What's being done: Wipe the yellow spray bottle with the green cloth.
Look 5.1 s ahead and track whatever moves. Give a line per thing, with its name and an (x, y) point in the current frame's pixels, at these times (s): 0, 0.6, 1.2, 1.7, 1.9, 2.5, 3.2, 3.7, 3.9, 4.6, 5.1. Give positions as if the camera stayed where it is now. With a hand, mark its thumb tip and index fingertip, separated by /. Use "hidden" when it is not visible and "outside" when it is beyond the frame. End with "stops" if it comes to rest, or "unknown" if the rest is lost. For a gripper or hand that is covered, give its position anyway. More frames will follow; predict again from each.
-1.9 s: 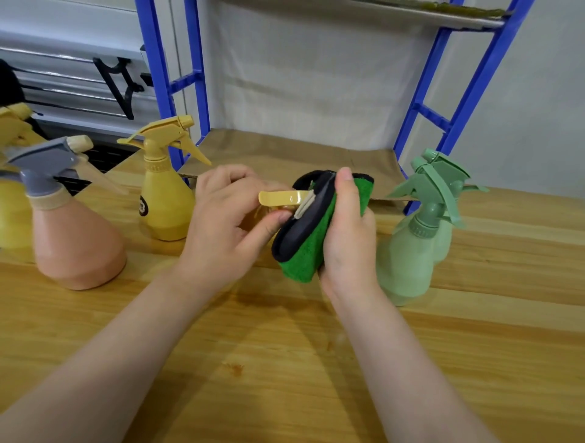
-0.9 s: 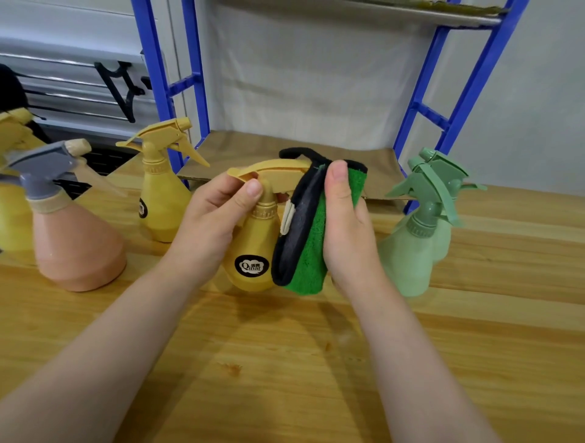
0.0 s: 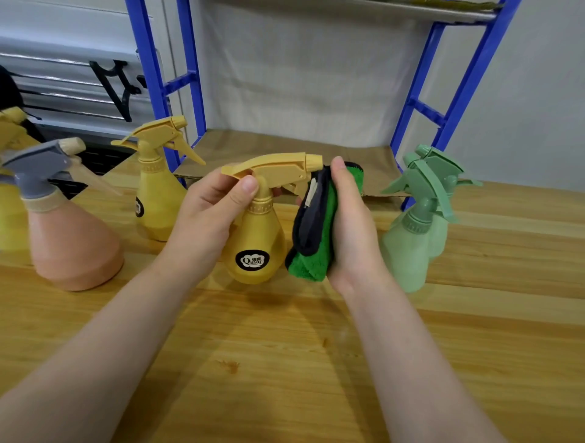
yellow spray bottle: (258, 226) (248, 208) (260, 238) (273, 249) (281, 258) (267, 209) (252, 196) (268, 215) (270, 219) (283, 188) (267, 209)
green cloth with black edging: (318, 222) (304, 208) (308, 207) (318, 203) (314, 203) (331, 199) (300, 213) (298, 233) (294, 237) stops
left hand: (259, 176)/(273, 170) (243, 156)/(249, 150) (264, 174)/(273, 178) (271, 199)/(283, 201) (271, 219)/(289, 218) (253, 186)/(260, 164) (267, 199)/(255, 178) (288, 210)/(278, 199) (282, 213)/(278, 205) (297, 221)/(293, 199) (285, 213)/(283, 188)
right hand: (324, 157)/(292, 180) (288, 206)/(307, 162) (303, 190)/(317, 193) (301, 193)/(317, 205) (289, 203)/(300, 214) (303, 185)/(329, 177) (265, 207)/(311, 160) (281, 183)/(330, 169) (281, 182)/(329, 158) (316, 174)/(314, 209) (316, 168)/(310, 199)

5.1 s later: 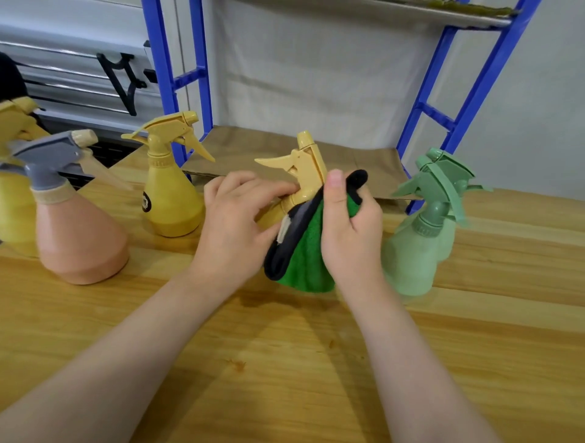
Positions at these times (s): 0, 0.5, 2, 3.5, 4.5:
yellow spray bottle: (279, 208) (270, 219) (260, 231) (257, 223) (367, 211)
green cloth with black edging: (308, 237) (305, 247) (288, 222) (284, 247) (394, 311)
left hand: (297, 212)/(295, 188) (279, 182)/(286, 171) (279, 185)/(286, 172) (266, 170)/(277, 166) (376, 165)/(375, 159)
right hand: (331, 169)/(323, 200) (317, 220)/(321, 172) (281, 202)/(281, 171) (286, 201)/(282, 193) (393, 246)/(384, 250)

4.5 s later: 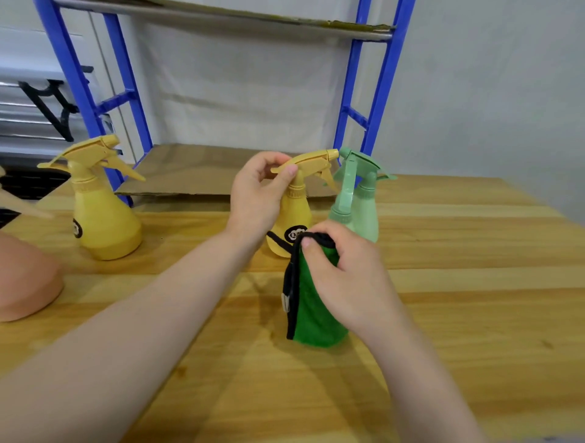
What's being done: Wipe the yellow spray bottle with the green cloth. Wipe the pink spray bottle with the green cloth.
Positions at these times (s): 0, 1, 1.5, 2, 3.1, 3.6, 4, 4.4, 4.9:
green cloth with black edging: (311, 292) (181, 304) (123, 296) (200, 238) (207, 232) (207, 235) (212, 231) (198, 226) (199, 238)
pink spray bottle with grey head: (20, 269) (20, 269) (1, 262) (127, 220) (180, 226) (180, 218) (197, 224) (182, 222) (186, 216)
left hand: (293, 167)/(291, 161) (22, 274)/(33, 276) outside (100, 170)/(110, 171) (167, 188)/(178, 189) (162, 186)/(166, 178) (195, 202)/(195, 192) (164, 185)/(173, 172) (176, 192)/(183, 182)
right hand: (304, 236)/(298, 241) (184, 277)/(187, 238) (139, 254)/(130, 224) (214, 203)/(203, 184) (190, 233)/(213, 193) (197, 222)/(229, 198) (181, 240)/(217, 200) (178, 223)/(190, 183) (188, 229)/(206, 200)

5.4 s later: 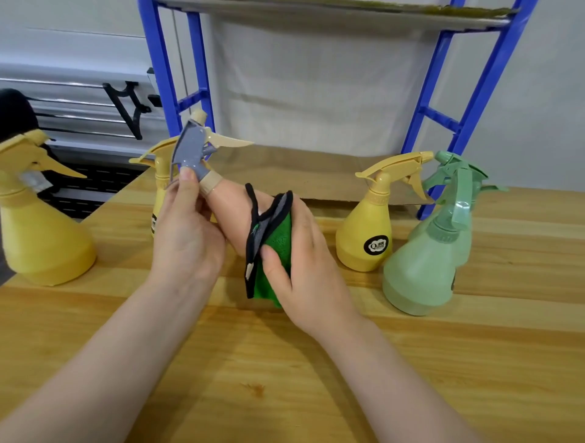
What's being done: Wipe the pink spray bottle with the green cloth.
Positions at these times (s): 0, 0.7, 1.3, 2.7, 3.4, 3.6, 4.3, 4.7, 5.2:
green cloth with black edging: (271, 242) (275, 263) (282, 264) (271, 281) (299, 259) (293, 251) (275, 259) (278, 265) (282, 268)
pink spray bottle with grey head: (233, 206) (273, 218) (295, 211) (247, 234) (302, 211) (286, 213) (241, 206) (254, 216) (283, 217)
left hand: (189, 170)/(206, 164) (270, 192)/(281, 198) (293, 206)/(296, 193) (242, 173)/(261, 195) (304, 223)/(309, 194) (301, 216)/(303, 195) (197, 165)/(211, 154) (233, 169)/(250, 160) (272, 196)/(294, 187)
right hand: (265, 245)/(292, 196) (272, 232)/(276, 206) (281, 223)/(290, 200) (254, 247)/(260, 217) (296, 215)/(309, 195) (278, 226)/(293, 199) (266, 238)/(292, 198) (266, 235)/(273, 208) (270, 223)/(280, 205)

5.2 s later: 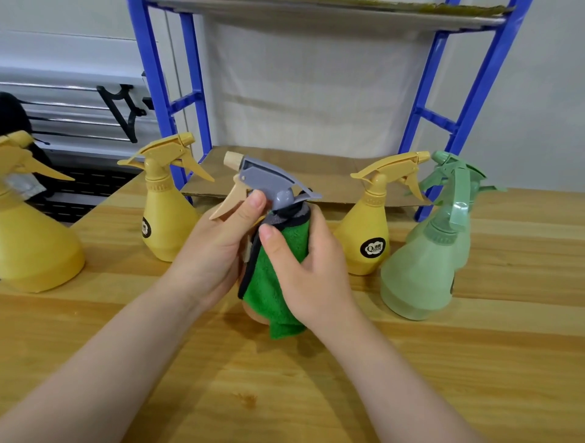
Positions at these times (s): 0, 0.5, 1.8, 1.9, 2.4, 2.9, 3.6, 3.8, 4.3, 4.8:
green cloth with black edging: (274, 272) (281, 259) (275, 273) (275, 274) (280, 269) (274, 256) (279, 268) (291, 257) (293, 292) (306, 289)
pink spray bottle with grey head: (274, 219) (276, 210) (266, 225) (267, 225) (291, 214) (246, 207) (241, 213) (243, 214) (246, 227) (243, 225)
left hand: (263, 198)/(286, 189) (289, 217)/(301, 203) (253, 186)/(293, 213) (254, 188)/(296, 212) (305, 236)/(308, 200) (242, 188)/(261, 180) (200, 163)/(227, 155) (198, 164)/(223, 152) (225, 184)/(226, 170) (219, 178)/(226, 166)
right hand: (260, 226)/(271, 207) (273, 227)/(288, 205) (251, 246)/(267, 216) (253, 244)/(269, 216) (279, 228)/(303, 211) (257, 241)/(293, 197) (272, 228)/(267, 215) (297, 205)/(286, 205) (286, 220)/(253, 242) (294, 217)/(275, 265)

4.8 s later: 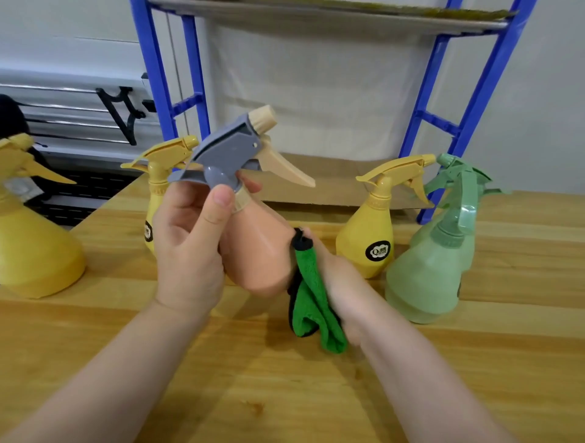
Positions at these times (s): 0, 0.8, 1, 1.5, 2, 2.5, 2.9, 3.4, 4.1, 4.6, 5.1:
green cloth with black edging: (313, 294) (332, 223) (324, 240) (315, 254) (324, 255) (337, 262) (327, 265) (343, 253) (353, 234) (295, 253) (330, 236)
pink spray bottle with grey head: (251, 230) (271, 218) (283, 223) (292, 229) (286, 228) (272, 252) (274, 253) (286, 271) (282, 253) (296, 190) (305, 199)
left hand: (227, 182)/(234, 170) (275, 206)/(262, 222) (293, 220)/(296, 211) (293, 235)/(298, 225) (291, 225)/(288, 230) (274, 200)/(285, 210) (276, 211)/(287, 200) (298, 226)/(299, 218) (274, 218)/(289, 193) (283, 218)/(278, 220) (321, 240)/(307, 249)
right hand: (300, 221)/(281, 269) (343, 199)/(363, 166) (342, 196)/(334, 193) (331, 205)/(325, 217) (348, 193)/(323, 219) (336, 196)/(291, 221) (329, 218)/(307, 223) (363, 196)/(326, 237) (398, 187)/(357, 189) (314, 209)/(305, 211) (338, 197)/(337, 208)

